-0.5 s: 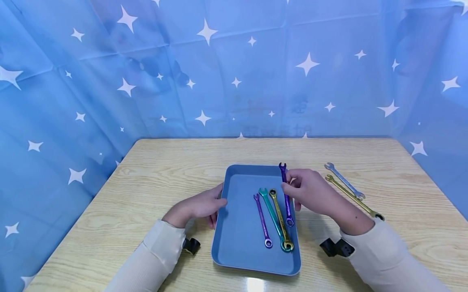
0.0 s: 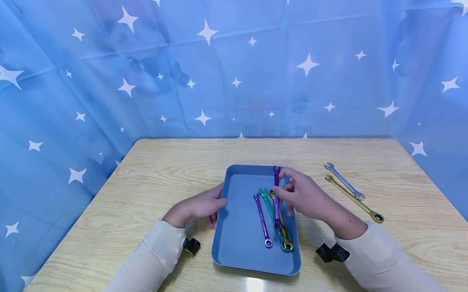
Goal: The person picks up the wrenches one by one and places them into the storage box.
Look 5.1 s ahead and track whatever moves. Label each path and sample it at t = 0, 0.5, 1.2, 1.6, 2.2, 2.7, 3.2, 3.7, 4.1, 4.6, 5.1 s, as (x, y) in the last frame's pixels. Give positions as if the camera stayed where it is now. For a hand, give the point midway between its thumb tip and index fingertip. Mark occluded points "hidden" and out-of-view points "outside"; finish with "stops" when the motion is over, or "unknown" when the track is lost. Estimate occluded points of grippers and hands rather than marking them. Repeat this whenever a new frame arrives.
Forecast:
dark purple wrench: (277, 198) (269, 201) (260, 211) (257, 214) (256, 220) (256, 225) (257, 226) (257, 229) stops
right hand: (281, 189) (274, 192) (265, 204) (263, 208) (261, 212) (261, 218) (263, 220) (263, 221) (263, 221) (263, 220) (267, 208)

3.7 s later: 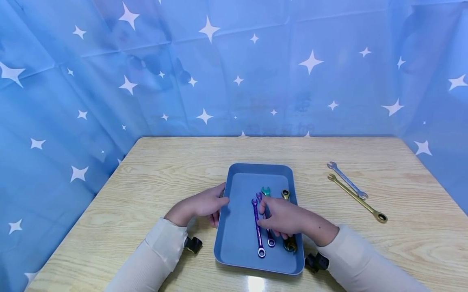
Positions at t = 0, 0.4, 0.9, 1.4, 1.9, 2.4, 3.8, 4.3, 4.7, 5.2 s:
gold ratchet wrench: (357, 198) (357, 198) (357, 198) (357, 198) (357, 198) (357, 198) (355, 199) (349, 208) (348, 211) (347, 213)
right hand: (265, 221) (265, 220) (264, 219) (269, 207) (291, 197) (313, 198) (362, 201) (354, 210) (353, 214) (353, 215)

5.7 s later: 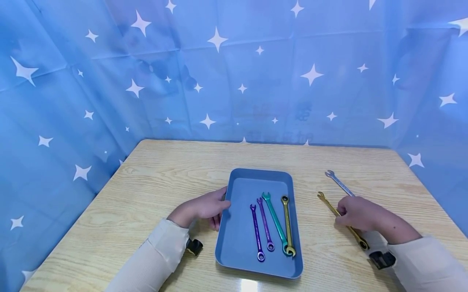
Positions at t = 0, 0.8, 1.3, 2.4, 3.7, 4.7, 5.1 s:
gold ratchet wrench: (342, 220) (330, 213) (320, 207) (298, 202) (279, 205) (276, 211) (276, 214)
right hand: (347, 222) (335, 212) (328, 206) (304, 202) (280, 203) (280, 209) (280, 208)

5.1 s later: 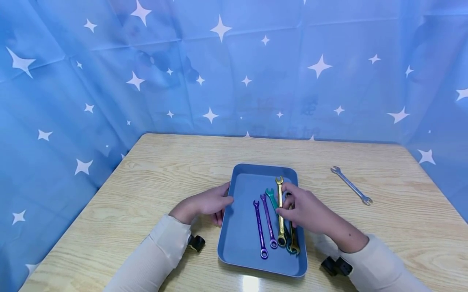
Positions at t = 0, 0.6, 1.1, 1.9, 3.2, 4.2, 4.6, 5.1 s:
gold ratchet wrench: (281, 212) (279, 217) (279, 222) stops
right hand: (285, 206) (282, 209) (279, 213) (278, 211) (275, 210) (306, 190) (326, 183) (342, 181)

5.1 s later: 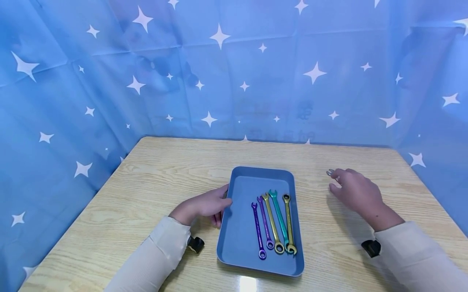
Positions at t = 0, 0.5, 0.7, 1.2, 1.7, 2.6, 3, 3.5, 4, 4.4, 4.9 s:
silver open-end wrench: (347, 188) (346, 188) (346, 188) (341, 191) (336, 197) (335, 200) (334, 202) (330, 201) (319, 191) (312, 186) (300, 189)
right hand: (337, 182) (350, 192) (353, 196) (351, 198) (346, 205) (344, 210) (342, 209) (336, 208) (325, 198) (316, 190) (305, 192)

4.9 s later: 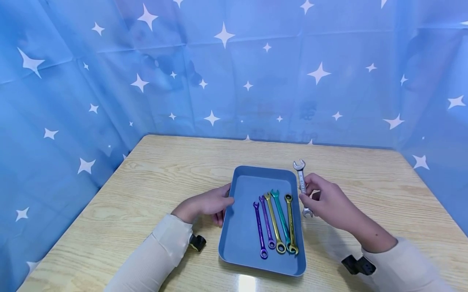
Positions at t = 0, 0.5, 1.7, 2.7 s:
silver open-end wrench: (303, 189) (290, 192) (256, 218) (251, 234)
right hand: (307, 193) (293, 194) (262, 217) (258, 233)

